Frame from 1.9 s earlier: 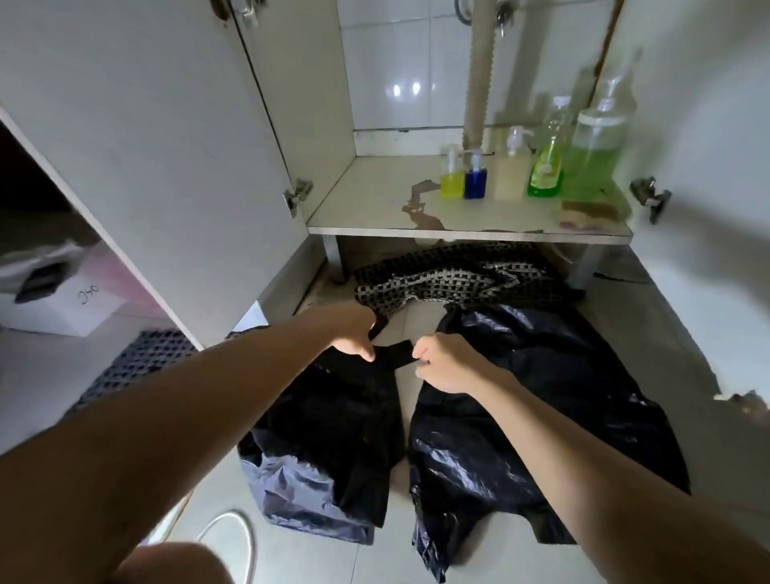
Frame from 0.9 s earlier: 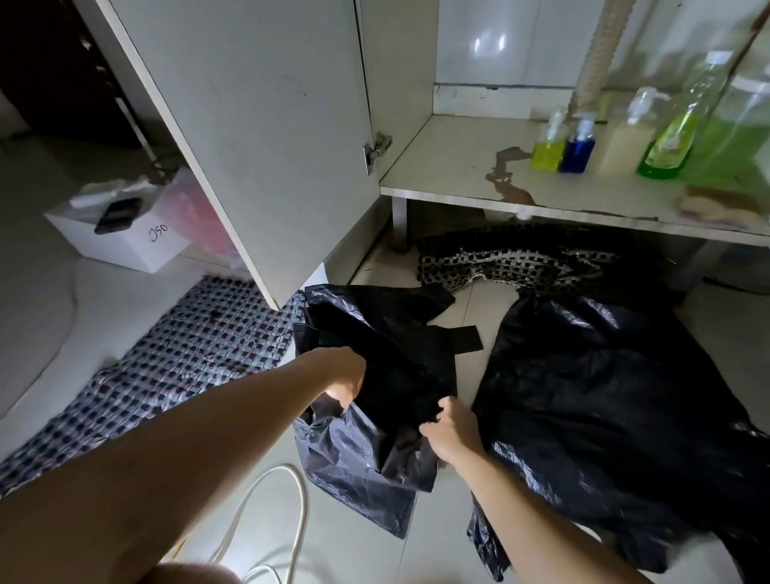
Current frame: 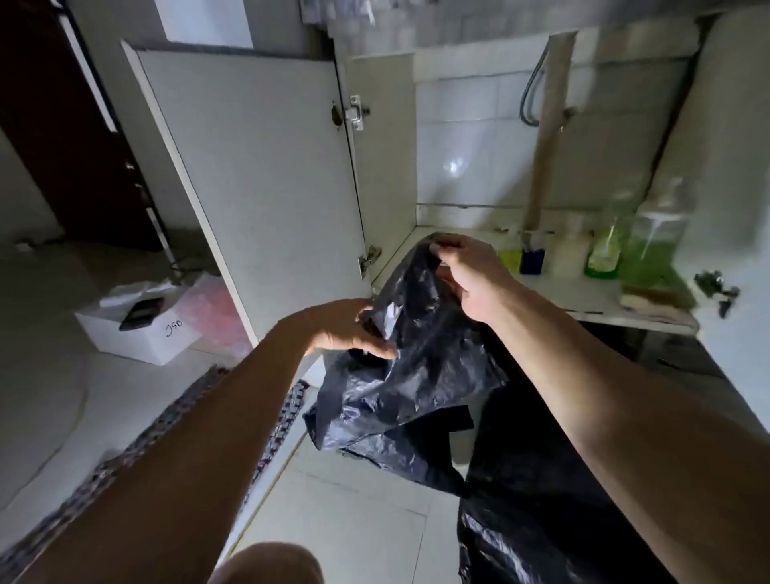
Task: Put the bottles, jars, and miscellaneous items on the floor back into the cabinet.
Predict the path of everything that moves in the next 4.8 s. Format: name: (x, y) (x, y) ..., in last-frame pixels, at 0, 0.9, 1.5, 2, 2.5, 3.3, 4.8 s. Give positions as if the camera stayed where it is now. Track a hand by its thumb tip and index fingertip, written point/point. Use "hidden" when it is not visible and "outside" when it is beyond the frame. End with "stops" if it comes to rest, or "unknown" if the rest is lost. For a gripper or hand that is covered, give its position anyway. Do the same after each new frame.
black plastic bag: (409, 355) (564, 262) (658, 348) (659, 361) (680, 333) (653, 365) (643, 470)
left hand: (397, 354)/(385, 311) (515, 210)/(515, 217) (611, 258)/(578, 204) (584, 405)/(593, 358) (542, 279)/(548, 288) (494, 256)/(445, 223) (494, 443)/(494, 434)
right hand: (427, 250)/(424, 240) (583, 354)/(602, 329) (650, 318)/(644, 310) (648, 312)/(646, 321) (645, 326)/(664, 282) (688, 289)/(708, 300) (708, 451)/(708, 467)

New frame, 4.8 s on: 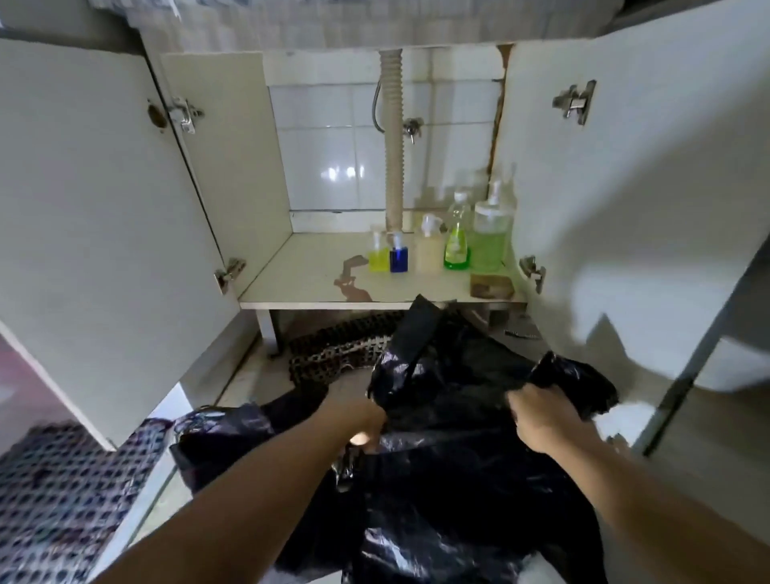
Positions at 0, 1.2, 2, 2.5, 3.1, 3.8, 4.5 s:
black plastic bag: (463, 440) (441, 458) (450, 446) stops
black plastic bag: (241, 452) (241, 452) (241, 452) (94, 457) outside (175, 416) (410, 290)
left hand: (361, 441)/(363, 433) (388, 378)/(383, 384) (293, 485)/(286, 452) (216, 496)/(209, 487) (197, 479)/(181, 472) (224, 324)/(220, 248) (381, 282)/(388, 276)
right hand: (524, 406)/(523, 420) (511, 486)/(526, 461) (328, 491)/(332, 468) (297, 541)/(310, 491) (269, 476)/(263, 486) (245, 253)/(235, 235) (522, 167)/(526, 150)

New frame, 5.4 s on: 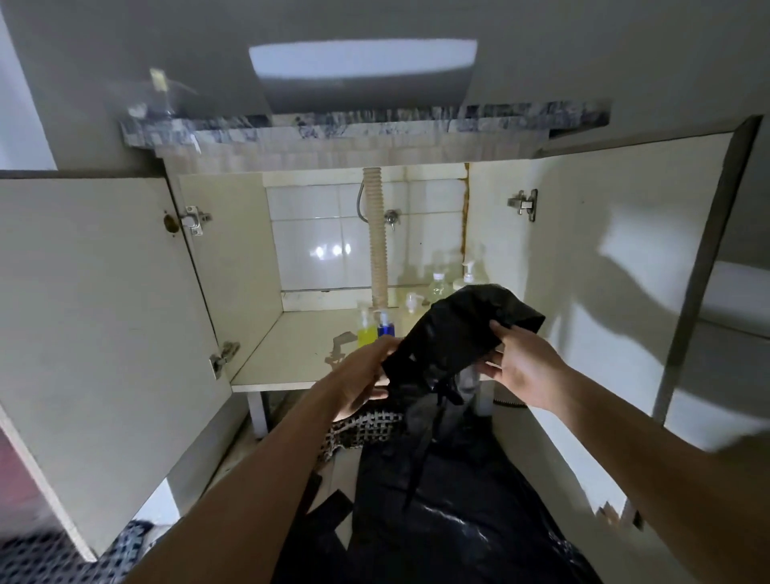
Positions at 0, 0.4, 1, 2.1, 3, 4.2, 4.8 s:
black plastic bag: (451, 355) (446, 375) (400, 450) (446, 459) (459, 461) (455, 563) (430, 537)
left hand: (414, 341)/(432, 349) (429, 409)/(425, 385) (332, 365)/(338, 372) (444, 427)/(411, 354) (382, 380)/(387, 384) outside (315, 538)/(305, 506)
right hand: (487, 324)/(476, 321) (490, 338)/(477, 332) (489, 375)/(507, 368) (461, 357)/(468, 366) (490, 386)/(505, 383) outside (345, 554)/(354, 528)

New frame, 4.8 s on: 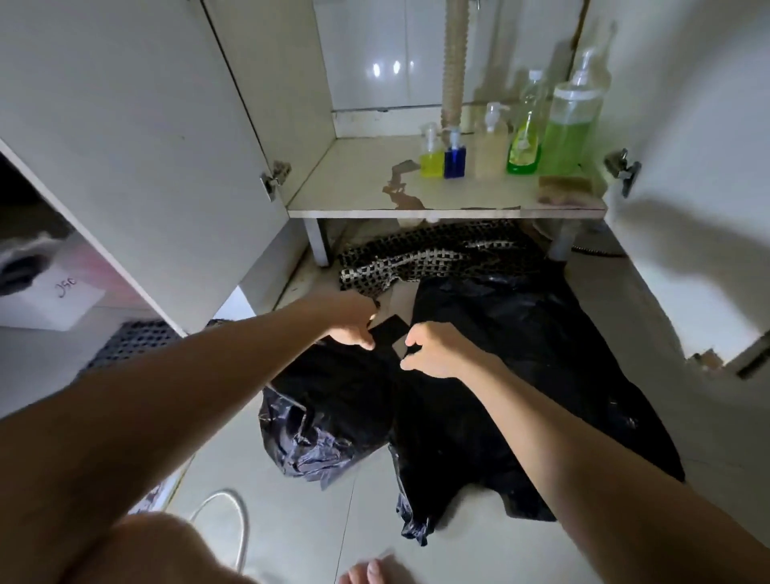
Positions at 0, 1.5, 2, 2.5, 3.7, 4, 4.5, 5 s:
black plastic bag: (331, 397) (304, 308) (325, 227) (518, 248) (565, 260) (545, 235) (514, 262) (499, 268)
left hand: (375, 347)/(365, 320) (238, 249)/(255, 241) (241, 79)/(261, 89) (461, 146)/(403, 138) (527, 232)/(462, 148) (431, 215)/(438, 215) (431, 161)/(451, 149) (391, 148)/(408, 143)
right hand: (403, 362)/(413, 343) (353, 242)/(362, 266) (398, 148)/(420, 173) (572, 71)/(554, 86) (602, 58)/(597, 79) (634, 37)/(626, 53) (509, 137)/(521, 8) (595, 156)/(588, 160)

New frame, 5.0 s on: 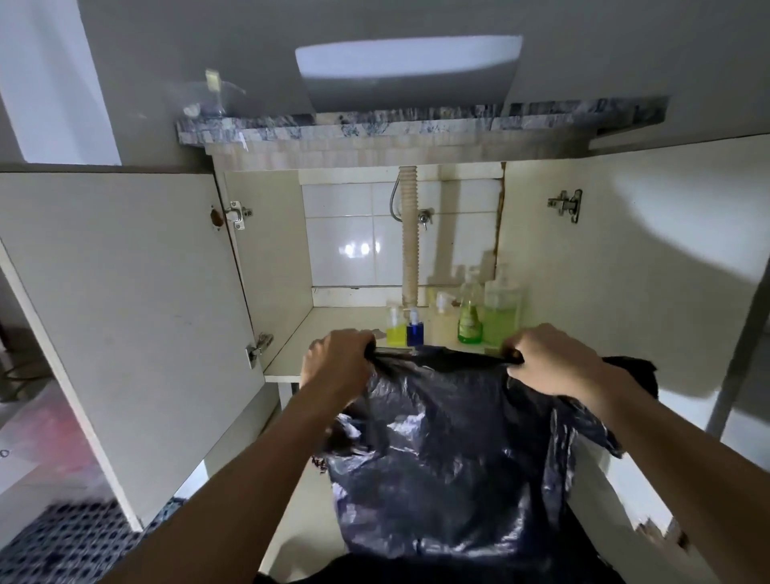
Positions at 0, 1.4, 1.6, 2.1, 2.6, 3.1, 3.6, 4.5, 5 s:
black plastic bag: (451, 452) (497, 557) (486, 564) (487, 577) (466, 552) (466, 552) (466, 552) (466, 552) hidden
black plastic bag: (353, 583) (353, 583) (353, 583) (353, 583) (353, 583) outside (336, 445) (489, 447) (485, 421)
left hand: (364, 348)/(377, 344) (395, 545)/(423, 535) outside outside outside/(261, 580) outside (329, 418)/(329, 397) (472, 350)/(475, 350) (474, 435)/(458, 396)
right hand: (510, 358)/(507, 359) (572, 538)/(556, 519) outside outside outside outside (367, 361)/(371, 376) (503, 365)/(508, 378) (521, 350)/(525, 368)

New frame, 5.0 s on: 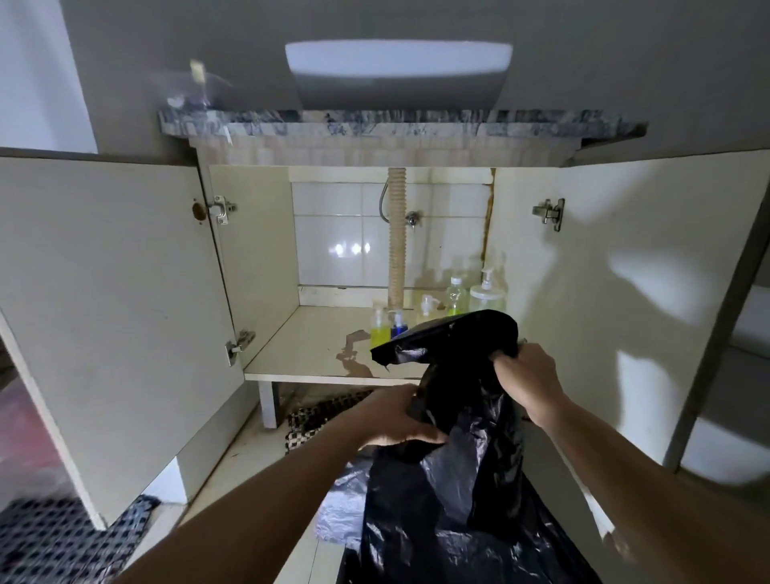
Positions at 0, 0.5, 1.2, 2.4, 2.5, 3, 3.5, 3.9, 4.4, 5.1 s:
black plastic bag: (451, 427) (432, 419) (399, 470) (467, 485) (463, 501) (454, 405) (453, 513) (445, 569) (449, 573) outside
left hand: (445, 440)/(433, 401) (385, 393)/(388, 387) (364, 385)/(367, 390) (362, 423)/(377, 411) (364, 418)/(376, 404) (376, 350)/(381, 344) (381, 495)/(400, 492) outside outside outside
right hand: (497, 356)/(500, 374) (468, 356)/(493, 377) (384, 413)/(370, 365) (487, 446)/(492, 415) (513, 452)/(523, 421) (517, 344)/(514, 335) (531, 496)/(523, 492) outside outside outside

